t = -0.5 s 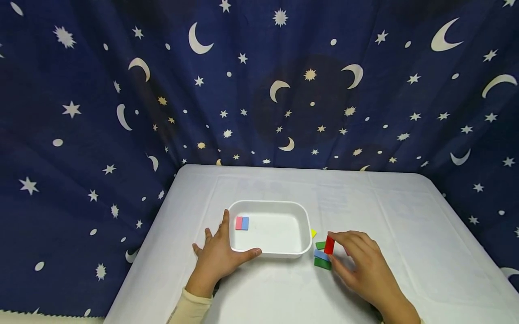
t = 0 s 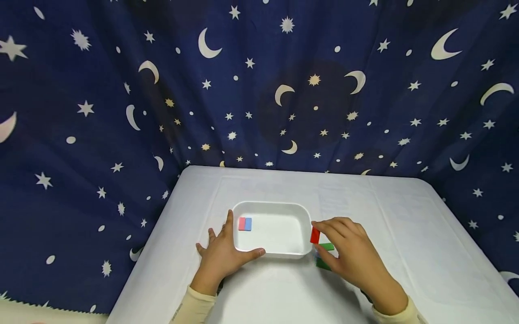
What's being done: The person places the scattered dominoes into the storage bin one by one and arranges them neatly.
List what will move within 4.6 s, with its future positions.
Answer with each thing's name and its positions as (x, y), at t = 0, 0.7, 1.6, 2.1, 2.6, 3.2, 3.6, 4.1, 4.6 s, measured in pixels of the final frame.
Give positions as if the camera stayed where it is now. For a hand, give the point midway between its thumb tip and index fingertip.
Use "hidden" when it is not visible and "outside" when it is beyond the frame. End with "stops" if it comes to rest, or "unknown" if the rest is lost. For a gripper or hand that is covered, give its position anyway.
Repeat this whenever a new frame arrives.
red domino: (315, 235) (271, 212) (251, 215) (255, 223) (258, 226) (255, 226) stops
right hand: (323, 238) (277, 214) (256, 216) (263, 223) (267, 227) (261, 225) stops

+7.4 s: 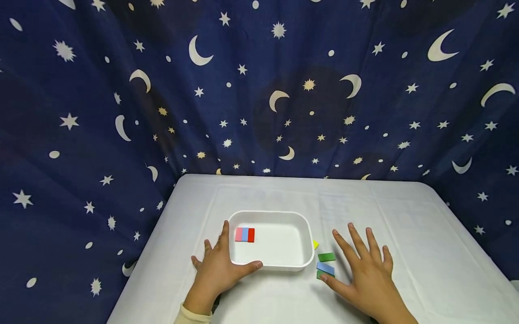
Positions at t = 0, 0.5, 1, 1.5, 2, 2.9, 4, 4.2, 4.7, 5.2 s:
right hand: (337, 256) (337, 257) (334, 262) (333, 269) (329, 275) (331, 277) (332, 273) (331, 274) stops

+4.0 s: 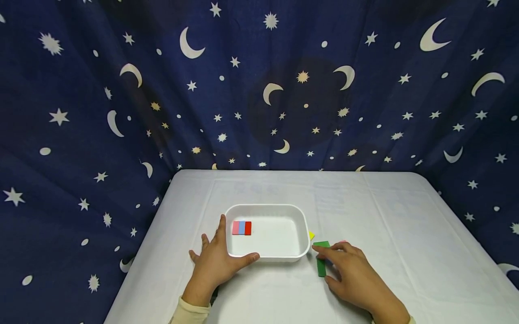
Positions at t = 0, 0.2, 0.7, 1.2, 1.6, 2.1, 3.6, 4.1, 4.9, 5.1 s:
green domino: (321, 267) (321, 268) (322, 268) (323, 269) (323, 269) (322, 267) (313, 234) (275, 205) (242, 205) (240, 209)
right hand: (327, 264) (327, 265) (328, 266) (329, 268) (329, 269) (328, 265) (319, 234) (283, 206) (251, 206) (251, 213)

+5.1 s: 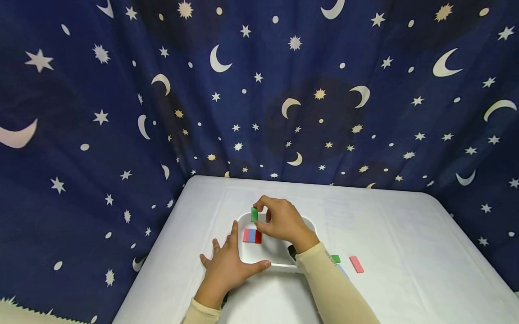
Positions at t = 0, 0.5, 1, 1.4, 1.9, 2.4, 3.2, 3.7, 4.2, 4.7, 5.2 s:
green domino: (255, 215) (260, 230) (266, 235) stops
right hand: (265, 219) (270, 232) (273, 233) (271, 233) (270, 234) (267, 233) (272, 236) (293, 240) (323, 255) (343, 251) (342, 251)

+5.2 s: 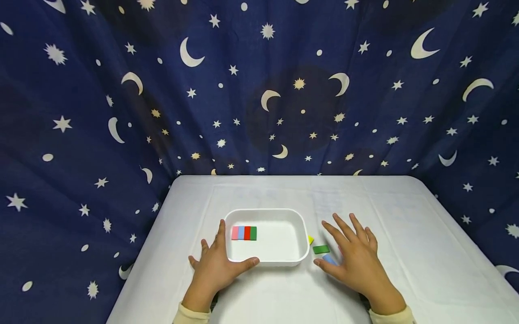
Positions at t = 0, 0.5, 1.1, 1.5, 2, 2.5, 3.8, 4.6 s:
right hand: (328, 244) (330, 248) (336, 254) stops

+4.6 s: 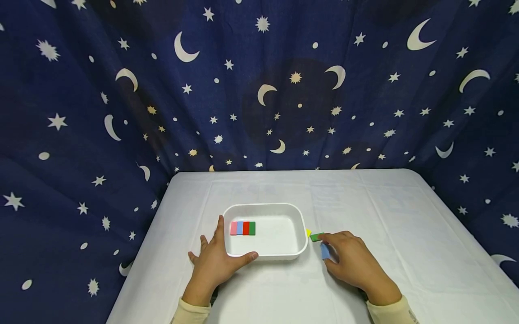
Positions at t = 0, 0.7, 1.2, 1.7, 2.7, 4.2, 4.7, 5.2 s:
light blue domino: (325, 252) (324, 250) (324, 242) (317, 231) (254, 197) (251, 224) stops
right hand: (331, 250) (329, 244) (330, 237) (323, 228) (261, 199) (256, 222) (261, 223) (261, 224)

